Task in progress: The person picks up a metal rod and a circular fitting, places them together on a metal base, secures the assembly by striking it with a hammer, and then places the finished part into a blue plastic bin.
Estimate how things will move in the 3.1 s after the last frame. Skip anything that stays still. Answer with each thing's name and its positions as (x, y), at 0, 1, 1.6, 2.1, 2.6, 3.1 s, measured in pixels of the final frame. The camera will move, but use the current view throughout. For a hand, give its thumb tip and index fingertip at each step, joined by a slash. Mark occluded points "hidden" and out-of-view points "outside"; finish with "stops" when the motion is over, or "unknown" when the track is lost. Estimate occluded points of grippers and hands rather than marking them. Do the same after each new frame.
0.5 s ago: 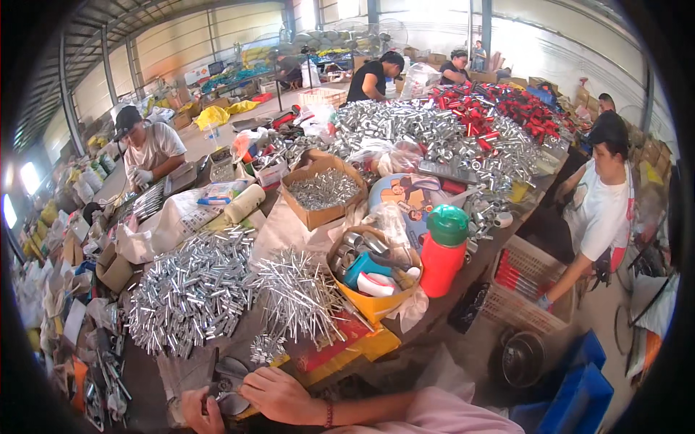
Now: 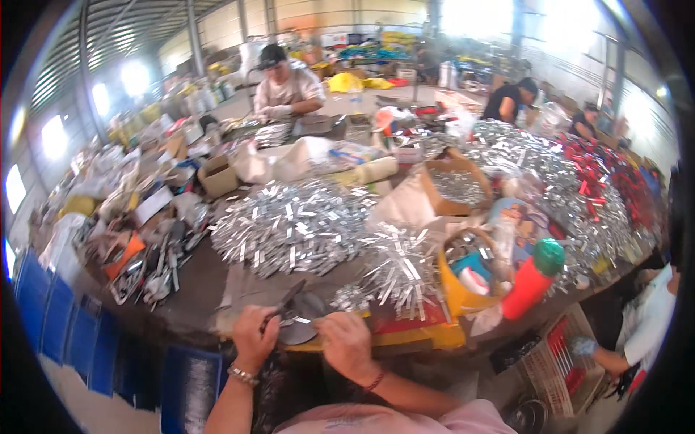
thin metal rod with small fitting: (302, 321) (294, 327) (292, 327) (289, 328) (292, 326) (285, 326)
left hand: (275, 318)/(273, 311) (286, 332)/(284, 323) (283, 332)/(283, 323) (283, 332)/(280, 324) (284, 332)/(282, 326) (278, 331)/(276, 324)
right hand: (321, 330)/(321, 327) (324, 334)/(318, 330) (320, 331)/(316, 329) (313, 332)/(311, 329) (349, 302)/(349, 300) (347, 296)/(345, 289)

